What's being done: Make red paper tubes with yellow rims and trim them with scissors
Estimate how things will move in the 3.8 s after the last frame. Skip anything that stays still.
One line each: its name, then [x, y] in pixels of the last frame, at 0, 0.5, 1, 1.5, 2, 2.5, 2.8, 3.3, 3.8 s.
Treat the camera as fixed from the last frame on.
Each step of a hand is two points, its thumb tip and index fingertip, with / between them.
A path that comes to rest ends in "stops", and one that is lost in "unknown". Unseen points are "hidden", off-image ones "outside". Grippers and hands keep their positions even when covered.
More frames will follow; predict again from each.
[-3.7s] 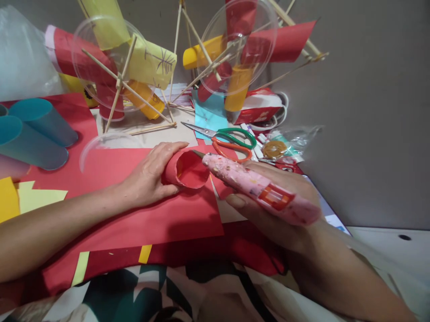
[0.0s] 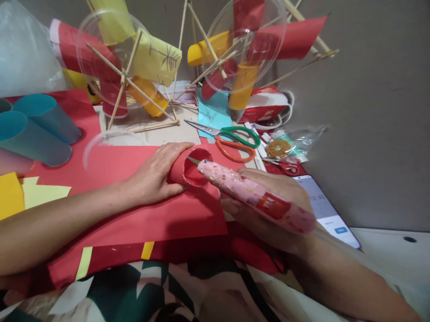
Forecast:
red paper tube with yellow rim: [189, 168] [189, 168] [190, 168] [190, 167] [191, 167] [190, 165] [189, 165] [188, 161] [185, 158]
pink hot glue gun: [254, 194] [255, 195] [253, 188] [253, 198] [251, 205] [251, 207] [250, 208] [251, 208] hidden
left hand: [185, 183]/[198, 148] [185, 184]/[197, 148] [187, 184]/[197, 148] [186, 184]/[197, 148] [185, 184]/[196, 148] [185, 184]/[194, 148] [186, 183]/[195, 147] [187, 182]/[191, 144] [188, 180]/[189, 141]
right hand: [220, 195]/[230, 203] [218, 194]/[231, 204] [219, 193]/[223, 196] [214, 196]/[229, 206] [214, 203]/[237, 214] [216, 210]/[230, 213] stops

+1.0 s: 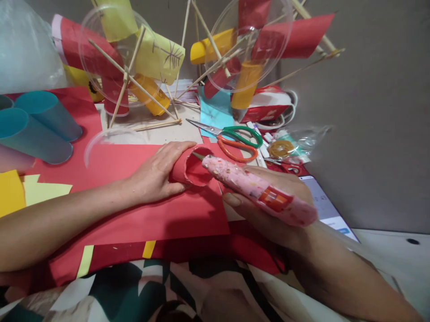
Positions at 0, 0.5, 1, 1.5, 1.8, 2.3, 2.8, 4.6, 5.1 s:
red paper tube with yellow rim: [191, 167] [192, 166] [193, 166] [192, 164] [191, 164] [190, 161] [187, 157] [184, 152] [184, 151]
pink hot glue gun: [257, 188] [256, 199] [255, 205] [254, 207] [254, 208] [254, 208] hidden [257, 194] [264, 179]
left hand: [189, 183]/[200, 147] [187, 184]/[199, 147] [186, 183]/[198, 147] [187, 183]/[196, 147] [188, 182]/[197, 146] [189, 181]/[193, 143] [190, 179]/[191, 140] [189, 176]/[188, 136] [190, 175]/[186, 137]
right hand: [222, 192]/[225, 196] [217, 196]/[231, 206] [217, 202]/[239, 214] [219, 209]/[232, 213] stops

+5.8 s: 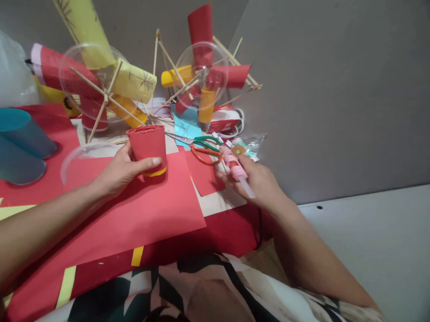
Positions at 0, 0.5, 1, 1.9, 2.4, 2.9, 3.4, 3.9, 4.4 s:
red paper tube with yellow rim: [148, 150] [156, 157] [154, 158] [201, 132] [185, 155] [181, 157] [179, 157] [179, 158] [181, 155]
pink hot glue gun: [232, 163] [227, 170] [221, 195] stops
left hand: [164, 158]/[154, 149] [168, 164]/[165, 161] [165, 161]/[169, 162] [156, 157]/[150, 159] [150, 169]/[149, 158] [150, 171]/[149, 161] [150, 170]/[149, 160] [150, 170]/[149, 161] [149, 166]/[147, 160]
right hand: [218, 173]/[227, 167] [221, 175]/[231, 167] [209, 196]/[190, 210] [214, 145]/[212, 145] [197, 161]/[200, 163] [190, 161]/[195, 163] [187, 163]/[190, 163] [184, 167]/[180, 154] [195, 135]/[189, 134]

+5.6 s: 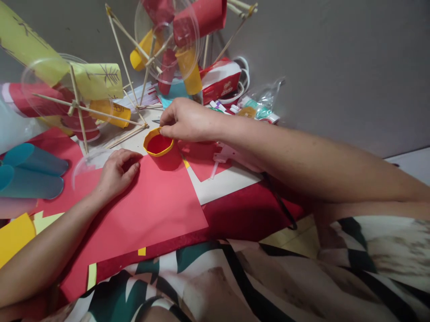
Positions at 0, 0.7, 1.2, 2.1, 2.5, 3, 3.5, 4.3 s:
red paper tube with yellow rim: [163, 148] [157, 157] [157, 157] [154, 164] [170, 174] [153, 169] [153, 166] [114, 139]
large red paper sheet: [134, 213] [134, 213] [134, 213] [134, 213] [125, 213] [116, 221] [119, 224] [103, 234]
left hand: [138, 163]/[141, 159] [139, 165]/[145, 161] [140, 167]/[146, 163] [141, 169]/[146, 164] [131, 165]/[138, 161] [125, 167]/[129, 167] [125, 170]/[130, 172] [97, 169]/[107, 161]
right hand: [162, 133]/[166, 139] [135, 166]/[118, 136] [135, 165]/[115, 135] [152, 184]/[138, 145] [174, 114]/[165, 102] [162, 179]/[172, 175] [159, 184]/[170, 178] [135, 138]/[140, 147]

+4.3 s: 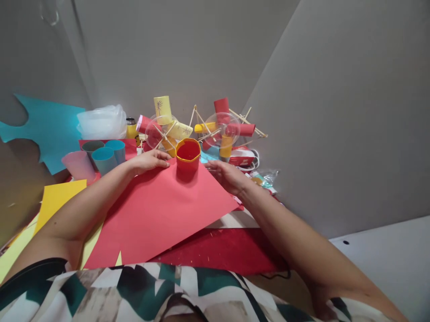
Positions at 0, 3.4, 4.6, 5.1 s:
red paper tube with yellow rim: [188, 157] [201, 178] [192, 183] [200, 181]
large red paper sheet: [158, 210] [168, 221] stops
left hand: [174, 168]/[176, 167] [186, 153]/[197, 158] [178, 155]/[188, 162] [184, 180]/[184, 175]
right hand: [204, 162]/[202, 168] [215, 155]/[206, 144] [183, 182]/[181, 164] [215, 150]/[211, 161]

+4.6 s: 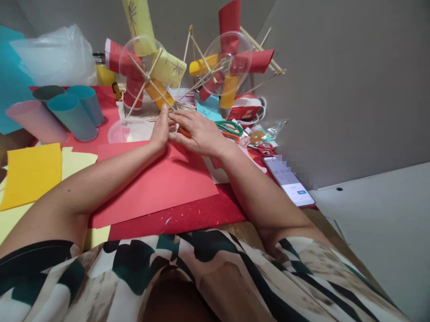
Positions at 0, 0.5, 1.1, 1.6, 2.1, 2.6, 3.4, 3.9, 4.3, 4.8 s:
red paper tube with yellow rim: [180, 137] [190, 134] [190, 134] [188, 134] [183, 126] [169, 111] [177, 111] [205, 90] [194, 89] [197, 146]
large red paper sheet: [155, 183] [155, 183] [155, 183] [155, 181] [151, 177] [150, 170] [148, 179] [161, 135] [139, 120] [152, 137]
left hand: [163, 104]/[177, 113] [173, 137]/[172, 130] [178, 110]/[180, 108] [193, 131]/[205, 101] [187, 132]/[204, 111] [176, 126]/[208, 98] [188, 125]/[217, 105] [185, 180]/[184, 183] [153, 148]/[157, 148] [149, 178]/[145, 159]
right hand: [168, 136]/[167, 116] [210, 90]/[205, 109] [205, 113]/[203, 120] [200, 115]/[200, 123] [198, 117]/[201, 126] [187, 106]/[189, 124] [175, 122]/[178, 124] [196, 103]/[196, 104] [189, 114]/[189, 110] [210, 161]/[215, 164]

